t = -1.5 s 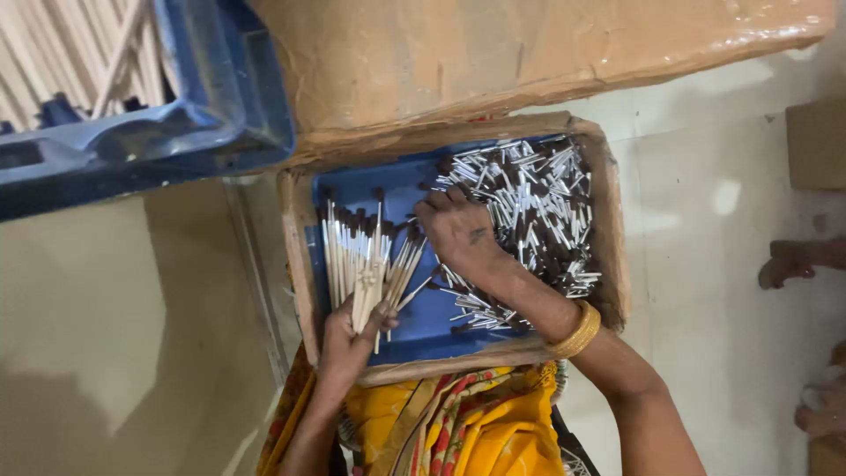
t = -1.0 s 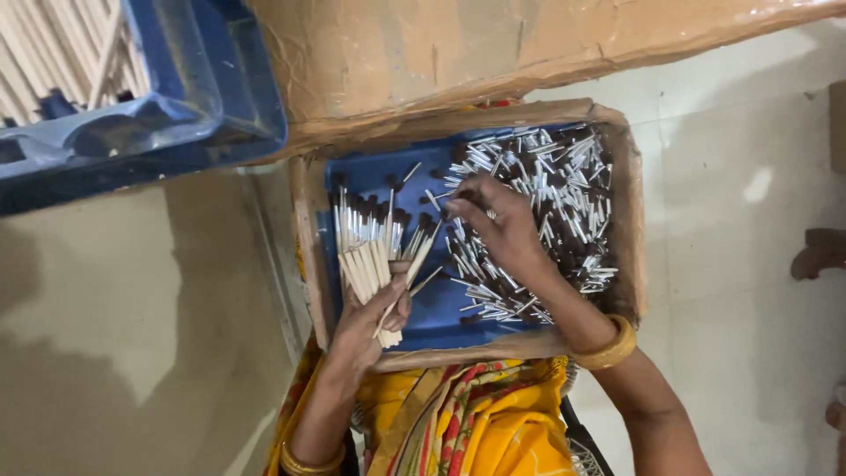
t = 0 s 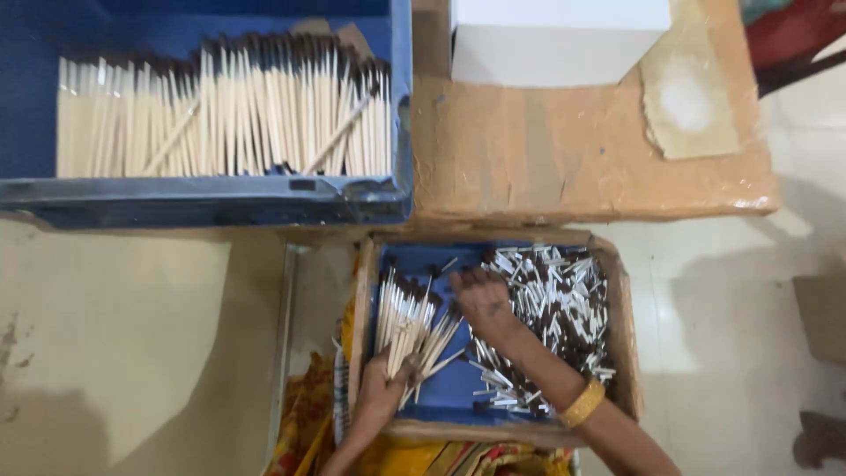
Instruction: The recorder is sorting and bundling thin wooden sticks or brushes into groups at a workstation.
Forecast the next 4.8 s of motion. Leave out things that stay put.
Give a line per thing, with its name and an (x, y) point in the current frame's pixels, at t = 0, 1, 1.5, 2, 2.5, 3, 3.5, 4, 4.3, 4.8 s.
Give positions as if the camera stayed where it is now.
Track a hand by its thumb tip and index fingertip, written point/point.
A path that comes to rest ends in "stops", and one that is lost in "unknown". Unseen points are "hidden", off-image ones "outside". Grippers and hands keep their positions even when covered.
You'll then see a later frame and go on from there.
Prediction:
small bundle of wooden handles: (400, 348) (433, 384) (406, 371) (416, 362) (403, 369) (396, 359) (432, 384) (393, 363) (395, 365) (417, 370)
left hand: (415, 358)/(418, 351) (433, 380)/(437, 358) (434, 371)/(439, 361) (444, 370)/(451, 360) (410, 373)/(407, 354) (418, 359)/(427, 344) (416, 389)/(433, 355) (407, 367)/(415, 368) (418, 359)/(426, 347) (408, 379)/(409, 358)
right hand: (462, 295)/(456, 281) (462, 332)/(464, 335) (469, 329)/(471, 328) (472, 336)/(474, 335) (465, 313)/(458, 301) (463, 311)/(460, 308) (455, 329)/(460, 329) (453, 295)/(456, 288) (460, 313)/(456, 316) (442, 321)/(441, 328)

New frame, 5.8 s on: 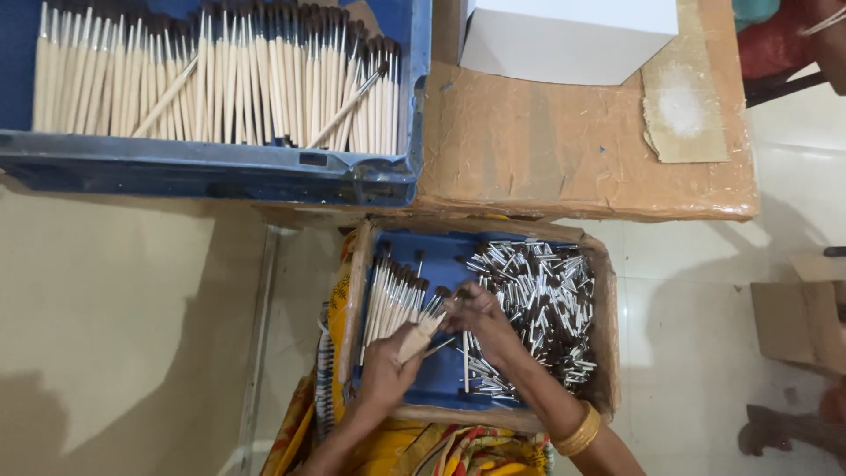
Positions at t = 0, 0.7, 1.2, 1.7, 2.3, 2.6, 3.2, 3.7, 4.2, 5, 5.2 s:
small bundle of wooden handles: (415, 341) (394, 335) (411, 337) (405, 345) (403, 341) (418, 334) (392, 346) (406, 336) (413, 341) (394, 337) (401, 335)
left hand: (422, 345)/(426, 327) (416, 333)/(419, 317) (432, 333)/(440, 328) (398, 358)/(394, 329) (424, 333)/(434, 325) (436, 343)/(439, 333) (404, 350)/(401, 345) (424, 332)/(435, 323) (399, 351)/(400, 327) (415, 342)/(413, 320) (425, 330)/(433, 320)
right hand: (447, 305)/(451, 302) (479, 259)/(489, 253) (467, 297)/(464, 298) (465, 278)/(469, 268) (471, 288)/(467, 290) (457, 305)/(459, 307) (473, 280)/(467, 268) (465, 294)/(463, 291) (443, 293)/(444, 300) (461, 260)/(461, 250) (466, 277)/(464, 280)

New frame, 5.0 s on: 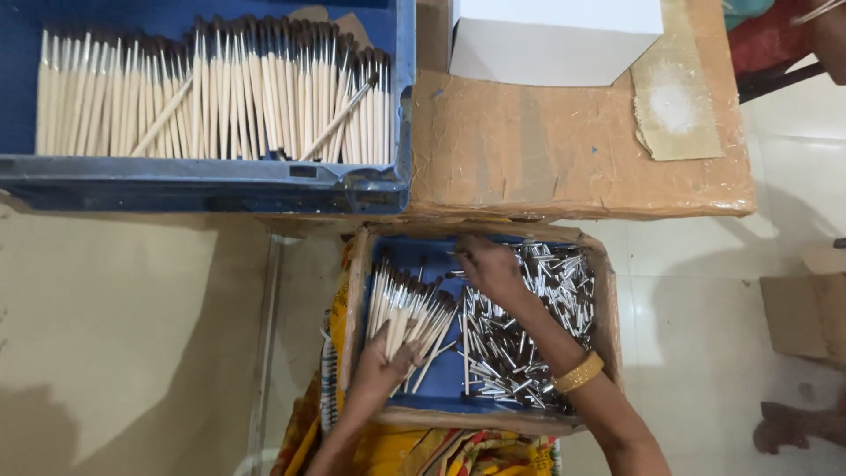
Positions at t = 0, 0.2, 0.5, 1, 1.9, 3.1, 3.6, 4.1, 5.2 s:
small bundle of wooden handles: (395, 338) (402, 337) (406, 339) (400, 345) (418, 341) (410, 346) (397, 350) (410, 349) (408, 346)
left hand: (416, 343)/(414, 321) (425, 332)/(433, 320) (429, 334)/(433, 330) (411, 352)/(414, 345) (430, 347)/(433, 340) (428, 344)/(436, 341) (403, 361)/(393, 335) (424, 346)/(435, 343) (423, 341)/(437, 327)
right hand: (460, 259)/(460, 249) (465, 276)/(464, 279) (466, 294)/(465, 297) (468, 279)/(463, 271) (456, 311)/(456, 318) (458, 310)/(461, 311) (467, 275)/(466, 266) (462, 308)/(457, 307) (471, 289)/(470, 284)

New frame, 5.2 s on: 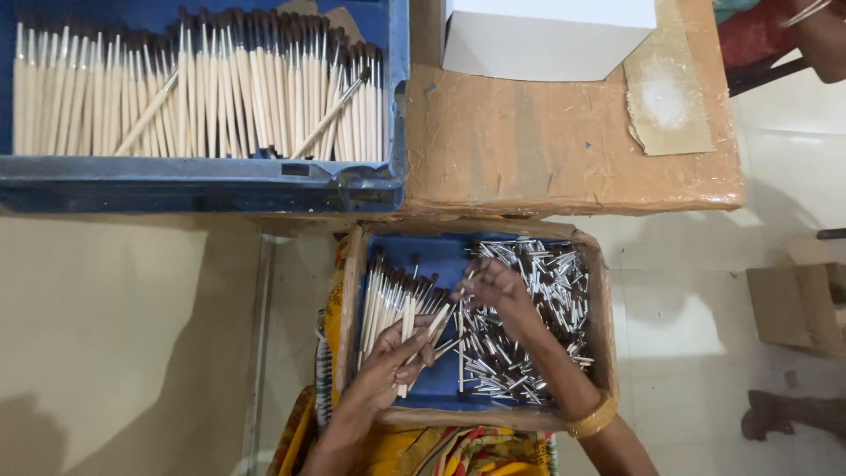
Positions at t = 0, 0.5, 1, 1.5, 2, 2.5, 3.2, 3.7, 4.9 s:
bunch of assembled paintbrushes: (398, 311) (398, 311) (398, 311) (398, 311) (398, 311) (398, 311) (398, 311) (403, 322) (407, 290)
single paintbrush: (460, 349) (460, 349) (460, 349) (460, 349) (460, 349) (460, 349) (460, 349) (460, 349) (448, 323)
left hand: (421, 333)/(434, 319) (432, 339)/(440, 328) (402, 355)/(407, 346) (425, 339)/(438, 331) (435, 342)/(436, 340) (394, 352)/(393, 335) (426, 341)/(430, 342) (376, 350)/(374, 323) (408, 316)/(378, 265)
right hand: (467, 281)/(466, 276) (459, 301)/(463, 302) (483, 273)/(486, 264) (462, 297)/(462, 295) (453, 309)/(456, 312) (463, 263)/(464, 251) (453, 309)/(455, 311) (433, 264)/(427, 254) (445, 342)/(444, 323)

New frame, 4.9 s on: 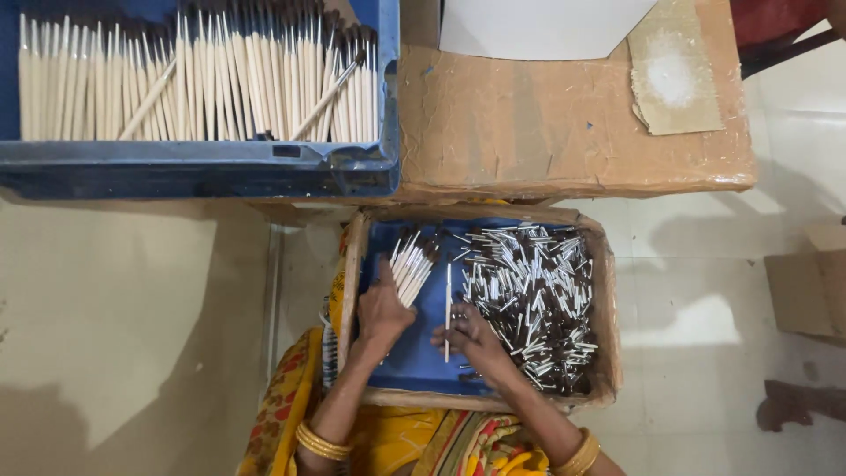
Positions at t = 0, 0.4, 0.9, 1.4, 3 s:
bunch of assembled paintbrushes: (407, 278) (408, 300) (412, 286) (422, 287) (348, 43)
left hand: (409, 306)/(379, 255) (419, 305)/(415, 278) (434, 297)/(413, 259) (434, 309)/(417, 283) (374, 68)/(355, 59)
right hand: (445, 332)/(445, 313) (423, 308)/(416, 301) (447, 283)/(433, 259) (456, 293)/(439, 284) (437, 277)/(410, 261)

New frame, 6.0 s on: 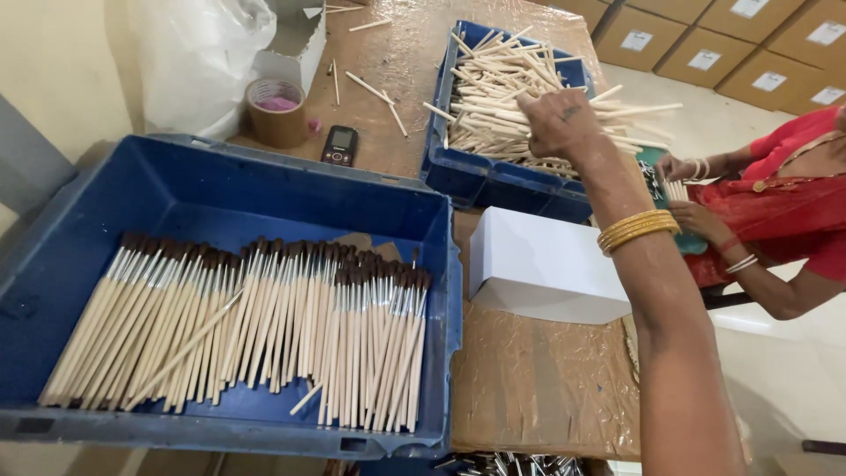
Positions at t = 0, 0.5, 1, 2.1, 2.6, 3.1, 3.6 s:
large bunch of wooden handles: (549, 122) (550, 127) (591, 308) (594, 345) (563, 337) (530, 355) (550, 355)
right hand: (542, 129)/(534, 115) (556, 146)/(558, 112) (550, 318)/(551, 260) (537, 345)/(549, 315) (523, 346)/(528, 307) (477, 382)/(530, 308) (484, 364)/(518, 309)

